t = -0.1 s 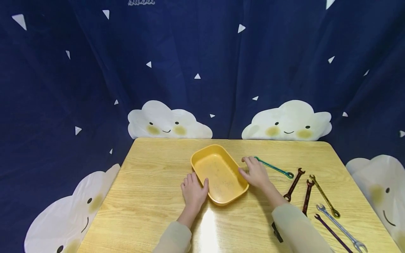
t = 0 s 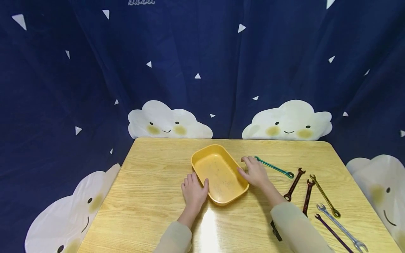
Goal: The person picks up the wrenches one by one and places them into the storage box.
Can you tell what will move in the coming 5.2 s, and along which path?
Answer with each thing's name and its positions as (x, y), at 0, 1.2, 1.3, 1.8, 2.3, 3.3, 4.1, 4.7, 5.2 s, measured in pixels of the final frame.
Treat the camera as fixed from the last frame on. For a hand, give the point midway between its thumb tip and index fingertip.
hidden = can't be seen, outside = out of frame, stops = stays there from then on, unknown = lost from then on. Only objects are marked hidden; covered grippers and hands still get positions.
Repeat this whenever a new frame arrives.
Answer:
right hand: (241, 165) (237, 165) (237, 164) (239, 165) (241, 167) (243, 172) (245, 175) (245, 179) (245, 181)

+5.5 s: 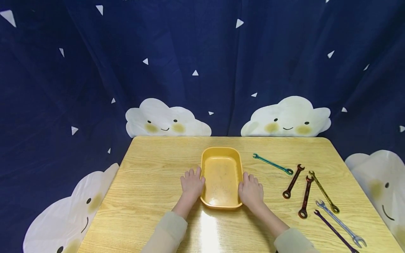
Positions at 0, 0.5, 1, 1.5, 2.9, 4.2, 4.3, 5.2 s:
right hand: (244, 180) (244, 180) (243, 179) (242, 180) (255, 164) (264, 161) stops

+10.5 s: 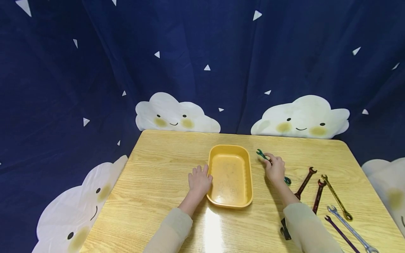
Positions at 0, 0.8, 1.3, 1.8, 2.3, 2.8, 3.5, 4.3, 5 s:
green wrench: (273, 167) (267, 162) (264, 160) (260, 158) (255, 157) (248, 156) (240, 157) (234, 160) (232, 167)
right hand: (267, 157) (260, 153) (257, 150) (253, 148) (249, 147) (241, 145) (234, 147) (227, 150) (225, 157)

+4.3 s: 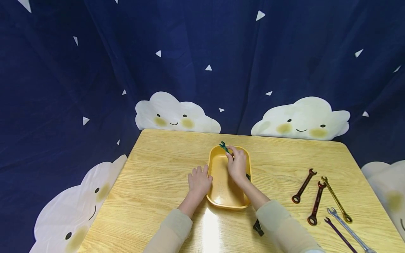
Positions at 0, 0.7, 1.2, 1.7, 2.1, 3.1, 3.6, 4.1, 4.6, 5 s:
green wrench: (235, 161) (232, 168) (230, 171) (230, 174) (229, 175) stops
right hand: (228, 151) (225, 157) (223, 161) (222, 163) (221, 166) (220, 168) (221, 169) (221, 168) (223, 165) (226, 163)

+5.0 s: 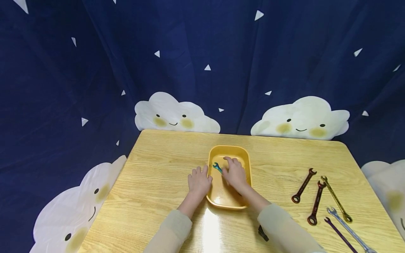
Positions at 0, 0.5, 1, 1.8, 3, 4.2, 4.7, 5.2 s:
right hand: (225, 163) (231, 161) (238, 162) (252, 164) (271, 169) (289, 178) (294, 182) (302, 187)

